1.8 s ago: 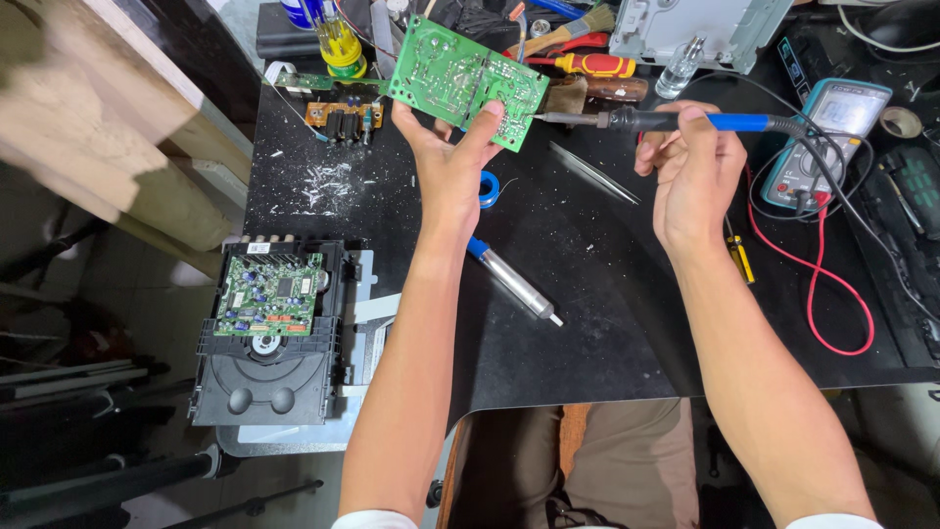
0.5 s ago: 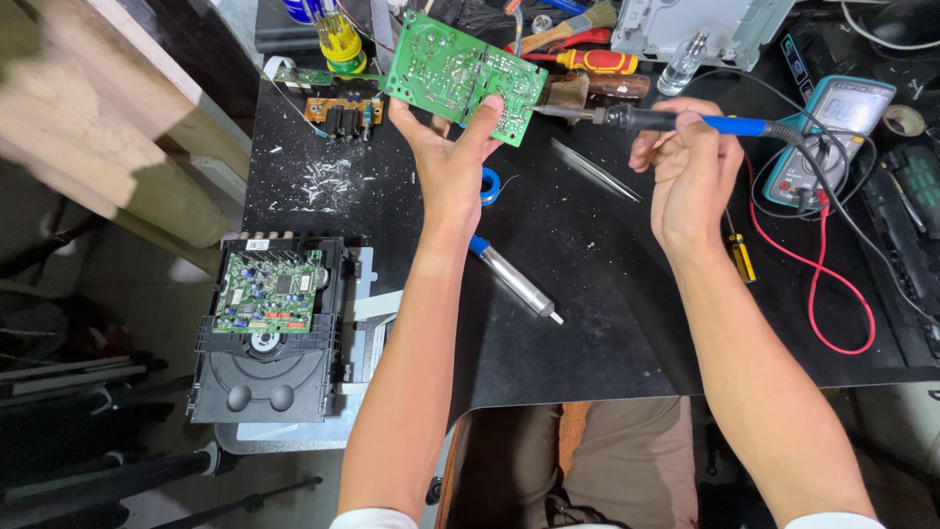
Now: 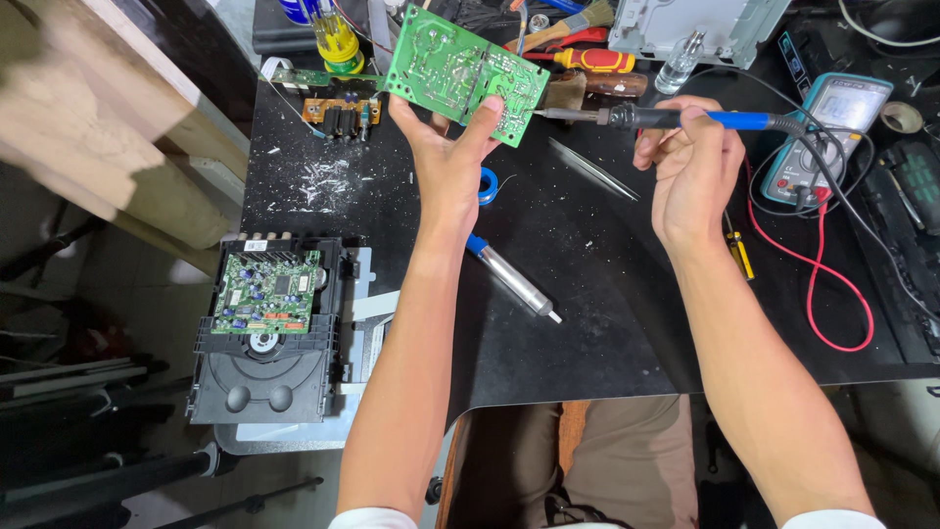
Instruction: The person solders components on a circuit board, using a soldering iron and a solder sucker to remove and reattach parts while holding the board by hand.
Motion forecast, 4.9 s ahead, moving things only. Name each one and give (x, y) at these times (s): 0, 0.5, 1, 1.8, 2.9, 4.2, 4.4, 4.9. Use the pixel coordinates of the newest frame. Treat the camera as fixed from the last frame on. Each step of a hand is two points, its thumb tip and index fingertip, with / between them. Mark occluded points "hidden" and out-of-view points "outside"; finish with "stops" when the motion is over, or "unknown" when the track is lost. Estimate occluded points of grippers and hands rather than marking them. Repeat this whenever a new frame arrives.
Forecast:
green circuit board: (467, 75) (469, 72) (474, 71) (476, 69) (475, 68) (474, 69) (476, 69) (431, 94)
blue-handled soldering iron: (665, 119) (666, 119) (668, 121) (671, 117) (669, 118) (674, 115) (674, 115) (625, 141)
left hand: (496, 104)/(419, 69) (496, 105)/(418, 68) (498, 106)/(423, 59) (501, 107)/(427, 58) (502, 105)/(428, 56) (501, 107)/(425, 56) (502, 108)/(426, 58) (461, 109)/(381, 96)
right hand: (697, 110)/(669, 110) (695, 109)/(670, 110) (694, 109)/(670, 112) (708, 91)/(670, 123) (695, 97)/(675, 115) (702, 92)/(689, 107) (703, 90)/(688, 108) (649, 116)/(637, 130)

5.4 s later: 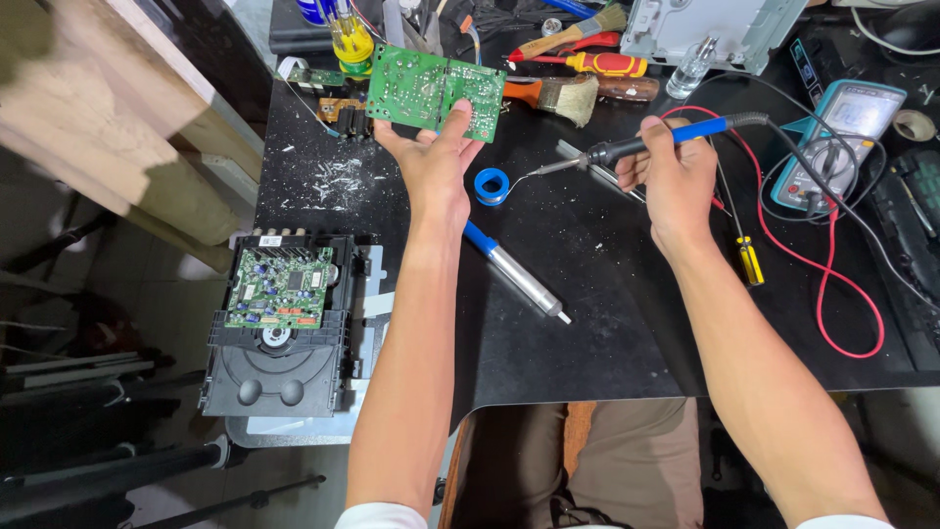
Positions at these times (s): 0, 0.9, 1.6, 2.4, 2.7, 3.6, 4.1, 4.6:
green circuit board: (436, 94) (436, 91) (456, 84) (479, 73) (482, 73) (482, 71) (475, 72) (473, 76)
blue-handled soldering iron: (632, 145) (630, 146) (674, 122) (676, 119) (677, 119) (681, 119) (676, 105) (676, 111)
left hand: (465, 107)/(387, 97) (465, 105)/(388, 96) (482, 105)/(404, 82) (506, 105)/(436, 69) (508, 106)/(436, 65) (507, 106)/(435, 63) (503, 104)/(427, 65) (499, 104)/(422, 65)
right hand: (651, 120)/(639, 138) (647, 122)/(636, 143) (718, 98)/(678, 118) (713, 98)/(677, 119) (712, 97)/(675, 121) (720, 97)/(681, 119) (690, 107)/(679, 95) (702, 100)/(683, 109)

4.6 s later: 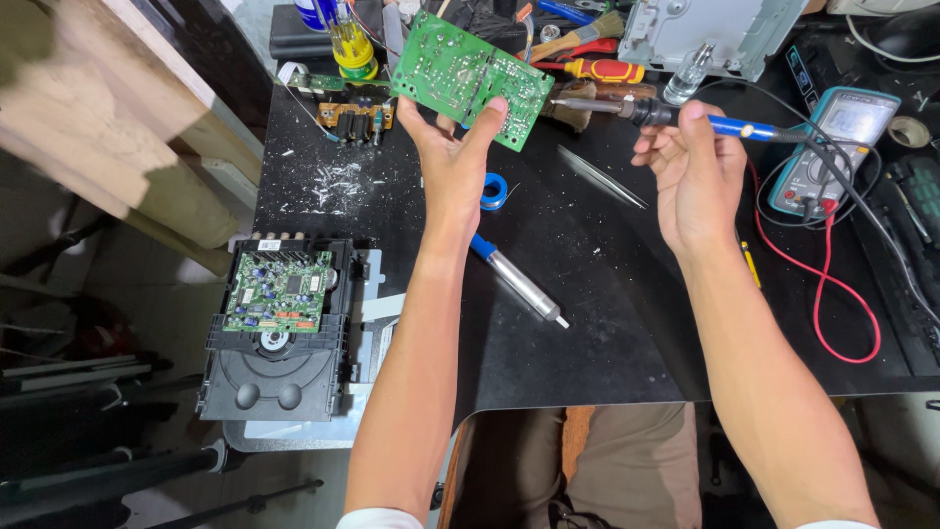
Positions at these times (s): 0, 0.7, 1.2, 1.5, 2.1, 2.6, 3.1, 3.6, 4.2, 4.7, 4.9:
green circuit board: (472, 81) (475, 80) (477, 79) (477, 76) (476, 86) (547, 139) (568, 181) (579, 188) (571, 205) stops
blue-handled soldering iron: (671, 116) (659, 124) (658, 125) (670, 121) (687, 110) (708, 113) (694, 104) (711, 108) (700, 101) (600, 130) (552, 117)
left hand: (497, 108)/(421, 69) (500, 109)/(420, 67) (503, 110)/(423, 66) (504, 109)/(425, 67) (498, 109)/(431, 73) (560, 175)/(512, 105) (564, 206)/(546, 163) (563, 208)/(541, 166) (587, 169)/(586, 148) (584, 146)/(600, 135) (538, 127)/(557, 112)
right hand: (697, 105)/(678, 114) (677, 113)/(666, 119) (674, 116)/(663, 121) (687, 111)/(675, 115) (718, 99)/(691, 113) (743, 96)/(712, 108) (716, 95)/(727, 93) (736, 89)/(728, 104) (727, 92)/(715, 93) (608, 148)/(621, 124) (579, 173)/(572, 141)

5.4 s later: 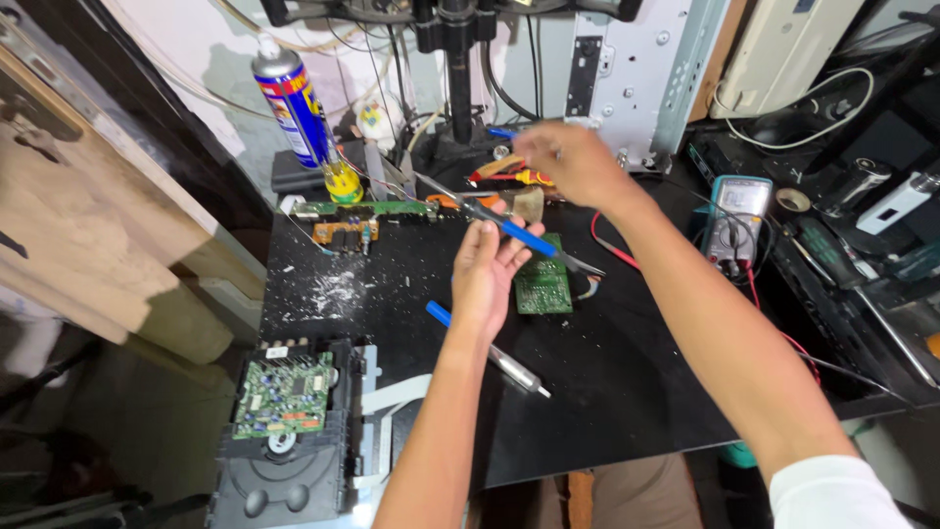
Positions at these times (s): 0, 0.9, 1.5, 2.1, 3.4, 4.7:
blue-handled soldering iron: (502, 225) (508, 233) (530, 244) (535, 247) (522, 233) (511, 229)
orange-handled paintbrush: (492, 203) (559, 120) (547, 71) (545, 85) (532, 159) (508, 167)
left hand: (487, 225)/(503, 206) (499, 233)/(520, 227) (529, 245)/(547, 244) (546, 250)/(541, 252) (519, 239)/(537, 221) (504, 236)/(510, 217)
right hand: (526, 161)/(516, 146) (527, 148)/(541, 131) (519, 87)/(534, 69) (531, 86)/(532, 66) (542, 185)/(541, 154) (524, 259)/(514, 274)

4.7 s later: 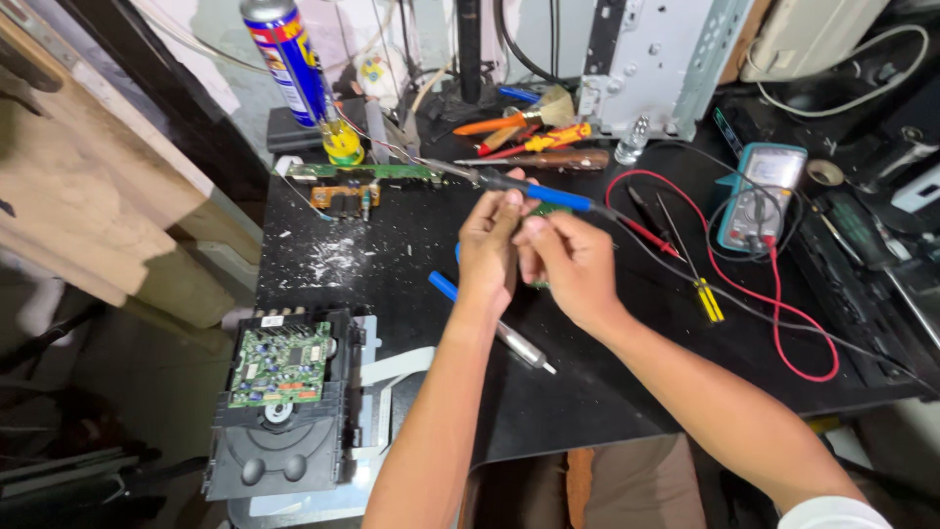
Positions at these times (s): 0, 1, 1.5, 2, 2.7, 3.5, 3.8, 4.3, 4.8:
blue-handled soldering iron: (523, 188) (626, 183) (633, 203) (618, 180) (611, 207) (588, 194) stops
blue solder wire spool: (458, 253) (471, 252) (497, 239) (506, 248) (496, 254) (493, 248) (504, 249) (511, 249) (516, 252)
left hand: (515, 195)/(522, 175) (475, 268)/(464, 225) (501, 253)/(503, 225) (513, 244)/(519, 237) (502, 265)/(509, 248) (500, 253)/(505, 246) (515, 255)/(523, 246) (523, 260)/(526, 236) (528, 262)/(532, 239)
right hand: (536, 220)/(525, 236) (657, 175)/(644, 180) (653, 187)/(649, 187) (641, 182)/(645, 178) (633, 179)/(648, 161) (597, 167)/(629, 136) (596, 169)/(630, 135) (593, 172)/(624, 134) (590, 173)/(622, 136)

